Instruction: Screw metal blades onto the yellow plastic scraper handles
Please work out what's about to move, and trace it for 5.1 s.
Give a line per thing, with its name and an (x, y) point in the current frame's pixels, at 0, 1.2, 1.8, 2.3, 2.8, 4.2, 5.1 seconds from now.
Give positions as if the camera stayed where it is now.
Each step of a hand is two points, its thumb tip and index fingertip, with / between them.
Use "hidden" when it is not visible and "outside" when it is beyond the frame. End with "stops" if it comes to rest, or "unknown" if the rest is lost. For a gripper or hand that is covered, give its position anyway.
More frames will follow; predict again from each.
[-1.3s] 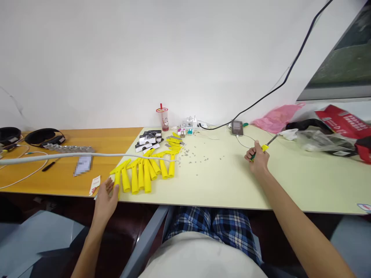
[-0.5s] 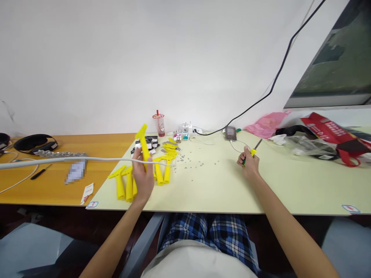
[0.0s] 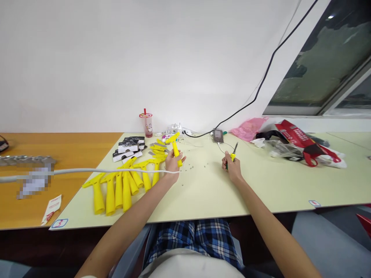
green and yellow screwdriver: (232, 157) (199, 145) (219, 148) (216, 148) (215, 149) (215, 147) (213, 145)
yellow plastic scraper handle: (176, 148) (186, 149) (215, 143) (211, 149) (209, 150) (207, 151) (208, 154)
left hand: (184, 153)/(177, 149) (190, 158)/(187, 150) (183, 152)/(186, 153) (162, 147)/(162, 143) (160, 148)/(160, 148) (163, 137)/(156, 136) (168, 136)/(159, 137)
right hand: (224, 150)/(226, 162) (188, 144)/(192, 147) (219, 133)/(217, 142) (211, 137)/(209, 144) (210, 138)/(207, 145) (207, 142)/(204, 147) (201, 144)/(207, 150)

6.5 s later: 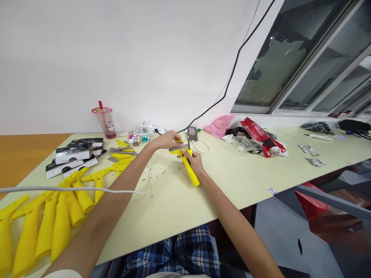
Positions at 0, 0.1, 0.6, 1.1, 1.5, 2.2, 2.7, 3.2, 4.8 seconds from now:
metal scraper blade: (179, 148) (179, 147) (182, 148) (182, 149) (182, 148) (182, 148) (180, 149) (168, 161) hidden
yellow plastic clamp plate: (179, 141) (179, 142) (179, 139) (179, 127) (174, 122) (176, 125) (174, 139) (171, 155) (178, 153)
left hand: (184, 146)/(180, 147) (184, 146)/(180, 147) (187, 143)/(182, 142) (185, 123)/(183, 125) (182, 116)/(176, 119) (181, 129)/(176, 131) (175, 144)/(172, 141) (170, 159)/(171, 154) (181, 155)/(182, 154)
right hand: (181, 149)/(182, 156) (181, 148)/(183, 156) (185, 147)/(185, 153) (186, 146)/(186, 153) (185, 146)/(186, 153) (184, 147)/(186, 154) (183, 148)/(185, 154) (175, 155)/(179, 161) (182, 149)/(182, 154)

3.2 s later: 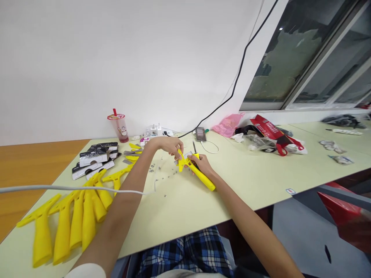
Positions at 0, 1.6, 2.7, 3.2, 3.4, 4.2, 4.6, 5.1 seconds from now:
green and yellow screwdriver: (197, 155) (201, 152) stops
yellow plastic scraper handle: (198, 173) (201, 169) stops
metal scraper blade: (179, 162) hidden hidden hidden (194, 143) stops
yellow plastic clamp plate: (181, 156) (188, 154) (191, 149) stops
left hand: (181, 160)/(181, 155) (192, 155)/(191, 155) (196, 149)/(192, 150) (196, 148)/(192, 148) (197, 146)/(192, 146) (195, 146)/(192, 147) (192, 148)/(192, 150) (191, 150)/(194, 150)
right hand: (186, 156)/(190, 161) (192, 150)/(192, 155) (192, 148)/(195, 155) (193, 148)/(196, 154) (194, 148)/(196, 154) (193, 149)/(195, 155) stops

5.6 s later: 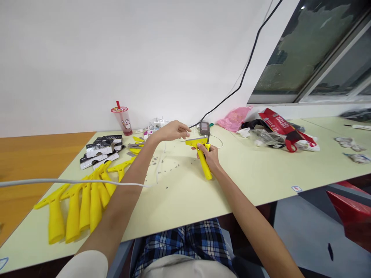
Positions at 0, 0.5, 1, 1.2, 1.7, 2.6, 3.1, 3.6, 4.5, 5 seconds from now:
green and yellow screwdriver: (208, 146) (210, 145) (208, 145) (207, 146) (206, 147) (201, 147) (197, 150) (206, 146) (197, 150) (195, 151)
yellow plastic scraper handle: (203, 161) (204, 159) (204, 160) (203, 161) (203, 161) (202, 163) (200, 166) (204, 162) (199, 166) (199, 168)
yellow plastic clamp plate: (196, 142) (200, 140) (198, 142) (197, 142) (195, 144) (193, 147) (188, 151) (195, 145) (186, 152) (184, 155)
small metal screw: (167, 188) (167, 188) (167, 188) (168, 188) (165, 174) (187, 148) hidden hidden hidden hidden
left hand: (190, 137)/(191, 135) (159, 165)/(156, 166) (169, 187)/(165, 183) (169, 190)/(166, 188) (165, 175)/(162, 175) (188, 150)/(186, 150) (182, 155)/(183, 149) (173, 165)/(175, 163) (191, 150)/(188, 149) (189, 152)/(188, 149)
right hand: (196, 143)/(198, 149) (199, 141)/(200, 146) (197, 142)/(198, 147) (197, 143)/(198, 148) (195, 143)/(196, 148) (191, 147)/(193, 151) (187, 151)/(189, 155) (195, 144)/(197, 149) (186, 153)/(189, 156) (185, 155)/(188, 158)

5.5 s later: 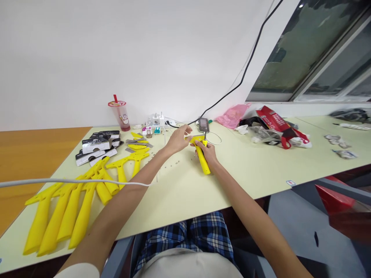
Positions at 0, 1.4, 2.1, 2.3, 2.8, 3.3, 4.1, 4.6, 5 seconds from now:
green and yellow screwdriver: (205, 142) (214, 142) (218, 139) (213, 141) (210, 143) stops
yellow plastic scraper handle: (202, 157) (200, 145) (177, 148) (172, 154) (172, 159) (173, 162) stops
metal scraper blade: (196, 136) (204, 126) (191, 127) (188, 134) (188, 140) (189, 140) (190, 142) stops
yellow plastic clamp plate: (197, 139) (204, 129) (190, 131) (187, 138) (187, 144) (188, 144) (189, 146) stops
left hand: (191, 137)/(192, 133) (200, 150)/(207, 130) (185, 146)/(183, 128) (179, 154)/(178, 134) (180, 162)/(181, 141) (183, 161)/(181, 144) (181, 162)/(181, 144) (181, 164)/(182, 148) (181, 165)/(181, 148)
right hand: (194, 141)/(196, 144) (205, 138)/(199, 137) (208, 132)/(204, 131) (200, 139)/(197, 138) (195, 143)/(196, 147) (196, 144)/(198, 148) (198, 143)/(197, 146) (196, 146)/(194, 148) (196, 146)/(195, 149)

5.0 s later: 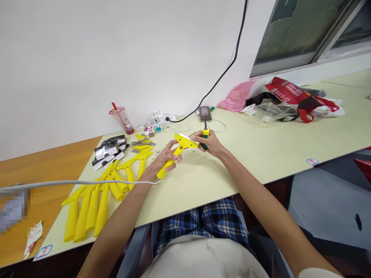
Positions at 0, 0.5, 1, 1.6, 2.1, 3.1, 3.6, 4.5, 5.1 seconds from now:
green and yellow screwdriver: (206, 134) (203, 129) (201, 130) (201, 135) (201, 132) (176, 128) (178, 128) (167, 128) (176, 128)
yellow plastic scraper handle: (172, 158) (162, 152) (160, 155) (165, 158) stops
metal scraper blade: (187, 137) (172, 126) (165, 132) (172, 134) (174, 137) (175, 141) (175, 141) (172, 140) (171, 139)
yellow plastic clamp plate: (186, 141) (171, 131) (165, 136) (172, 139) (174, 141) (175, 144) (174, 144) (172, 143) (171, 142)
left hand: (179, 159)/(179, 142) (168, 150)/(164, 127) (165, 151)/(160, 134) (170, 155)/(168, 137) (172, 154)/(170, 140) stops
right hand: (190, 138)/(192, 141) (197, 125)/(204, 130) (201, 126)/(208, 122) (199, 128)/(205, 122) (202, 124)/(208, 119) (176, 122)/(184, 112) (179, 123)/(185, 112) (166, 126)/(169, 111) (175, 126)/(183, 110)

